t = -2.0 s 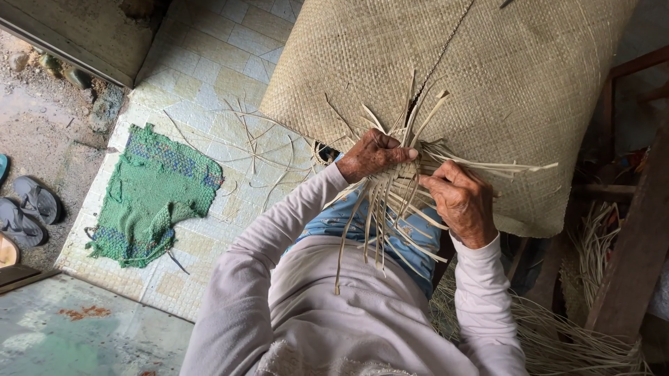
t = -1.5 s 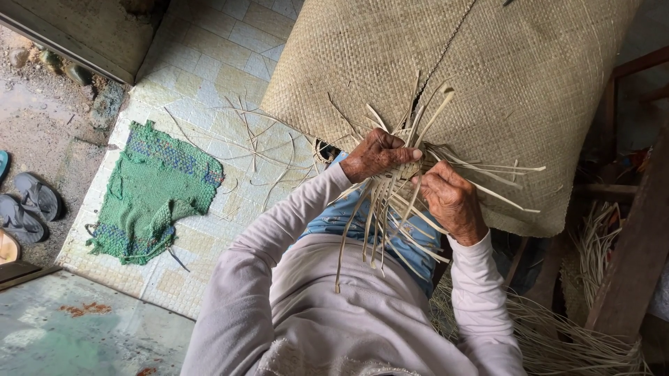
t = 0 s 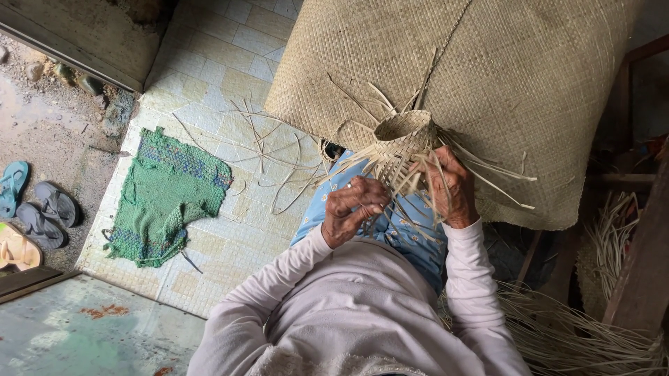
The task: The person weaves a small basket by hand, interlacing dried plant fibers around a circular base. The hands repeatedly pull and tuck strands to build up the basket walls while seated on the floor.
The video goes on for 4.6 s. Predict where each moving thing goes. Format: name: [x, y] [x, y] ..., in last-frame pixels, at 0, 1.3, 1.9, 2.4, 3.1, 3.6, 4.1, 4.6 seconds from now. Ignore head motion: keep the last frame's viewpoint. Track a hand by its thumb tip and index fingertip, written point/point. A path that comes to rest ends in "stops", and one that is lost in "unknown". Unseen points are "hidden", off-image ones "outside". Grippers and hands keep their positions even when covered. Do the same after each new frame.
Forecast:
left hand: [388, 208]/[390, 204] [388, 160]/[386, 160] [389, 164]/[387, 166] [390, 165]/[385, 167] [395, 169]/[397, 170] [395, 167]/[392, 160] [393, 170]/[408, 143] [393, 168]/[405, 143]
right hand: [419, 158]/[417, 164] [417, 163]/[425, 174] [417, 165]/[421, 170] [417, 165]/[418, 168] [416, 166]/[421, 175] [414, 164]/[420, 171] [410, 171]/[415, 169] [417, 172]/[415, 173]

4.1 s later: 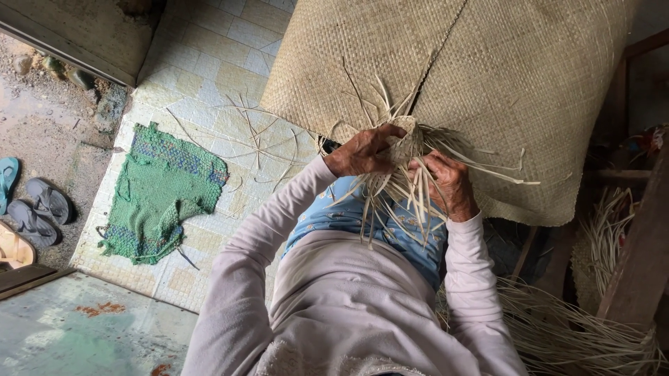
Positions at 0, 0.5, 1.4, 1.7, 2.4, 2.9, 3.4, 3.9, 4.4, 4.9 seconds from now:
small partly woven straw basket: [402, 142] [400, 141] [393, 144] [390, 143] [391, 146] [388, 149] stops
left hand: [391, 167]/[405, 139] [391, 165]/[403, 139] [365, 169]/[393, 136] [355, 181]/[381, 146] [376, 174]/[376, 171] [382, 184]/[378, 178] [386, 178]/[379, 176] [383, 178]/[378, 178] [383, 181]/[380, 166] [383, 179]/[394, 145]
right hand: [407, 169]/[413, 166] [414, 169]/[413, 170] [421, 177]/[409, 174] [420, 175]/[407, 171] [426, 184]/[412, 179] [433, 191]/[416, 183] [433, 191]/[418, 183] [450, 201]/[431, 188] [449, 202]/[432, 190] [448, 199]/[437, 189]

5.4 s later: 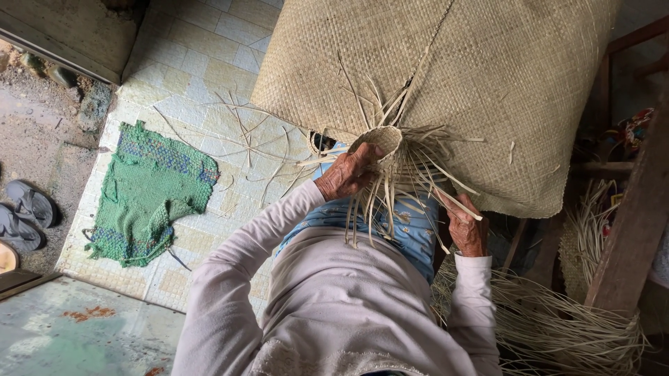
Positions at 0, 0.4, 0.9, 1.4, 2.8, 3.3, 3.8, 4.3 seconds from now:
small partly woven straw basket: [380, 153] [385, 155] [393, 132] [384, 123] stops
left hand: [374, 176]/[381, 153] [381, 186]/[374, 176] [397, 152]/[383, 160] [389, 123]/[397, 129] [390, 127]/[387, 141] [385, 132]/[377, 146] [385, 130]/[375, 144] [387, 183]/[390, 178]
right hand: [448, 204]/[438, 193] [449, 201]/[445, 193] [523, 201]/[546, 184] [499, 228]/[498, 225] [419, 156]/[407, 151] [409, 151]/[401, 157] [401, 150]/[401, 154] [402, 149]/[400, 153]

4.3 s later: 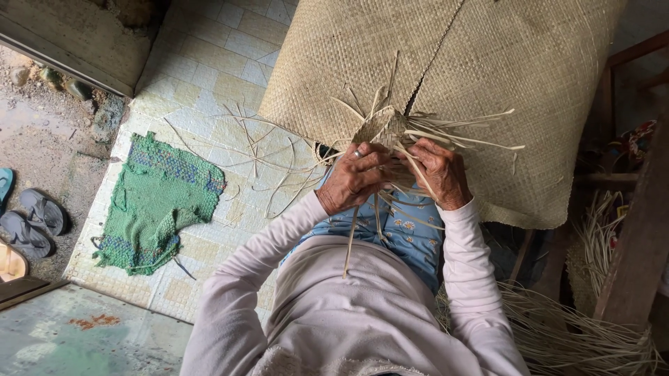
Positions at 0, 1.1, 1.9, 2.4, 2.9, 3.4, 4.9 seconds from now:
left hand: [389, 186]/[392, 182] [362, 149]/[359, 150] [362, 163]/[365, 160] [378, 164]/[376, 165] [379, 165]/[375, 167] [378, 166]/[375, 167] [373, 163]/[371, 165]

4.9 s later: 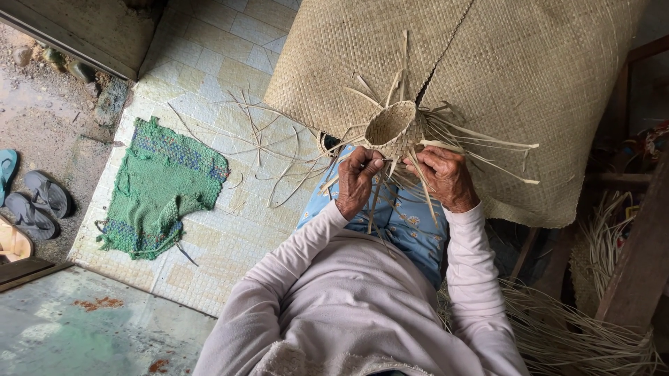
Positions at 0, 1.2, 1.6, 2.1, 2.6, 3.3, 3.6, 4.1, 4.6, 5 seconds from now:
small partly woven straw basket: [395, 129] [393, 133] [392, 137] [387, 144] [378, 148] [375, 149] stops
left hand: [383, 158]/[380, 160] [396, 163]/[378, 161] [402, 172]/[382, 165] [394, 174]/[374, 163] [367, 181]/[358, 166] [388, 181]/[370, 177] [381, 177]/[363, 177] [380, 177]/[363, 179] [379, 177]/[352, 176] [378, 161]/[392, 160]
right hand: [407, 162]/[411, 163] [412, 164]/[409, 166] [414, 165]/[410, 167] [418, 165]/[420, 175] [446, 172]/[424, 161] [447, 174]/[429, 161] [450, 174]/[434, 164] [453, 173]/[440, 165] [543, 186]/[557, 177] [444, 206]/[433, 202]

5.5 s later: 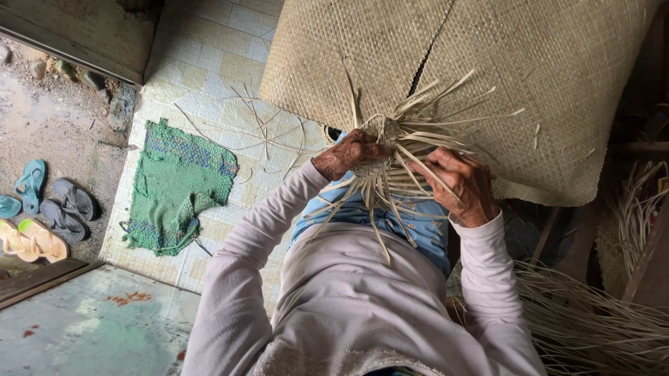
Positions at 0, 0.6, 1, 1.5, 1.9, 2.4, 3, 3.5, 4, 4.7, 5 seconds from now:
small partly woven straw basket: [376, 142] [375, 140] [374, 141] [371, 139] [370, 137] [369, 137] [369, 137] [370, 139] [369, 136] [359, 136] [359, 137]
left hand: [396, 152]/[394, 162] [386, 157]/[366, 163] [390, 164]/[364, 167] [391, 162]/[368, 165] [383, 151]/[364, 164] [387, 143]/[369, 156] [381, 150]/[366, 161] [383, 148]/[368, 159] [352, 156]/[352, 145] [346, 166]/[353, 160] [348, 168]/[348, 163]
right hand: [419, 163]/[411, 167] [413, 157]/[409, 154] [401, 162]/[409, 165] [414, 160]/[412, 155] [421, 166]/[418, 165] [407, 159]/[410, 169] [408, 156]/[413, 167] [401, 156]/[405, 172] [385, 154]/[387, 160] [374, 158]/[380, 160] [376, 160]/[382, 161]

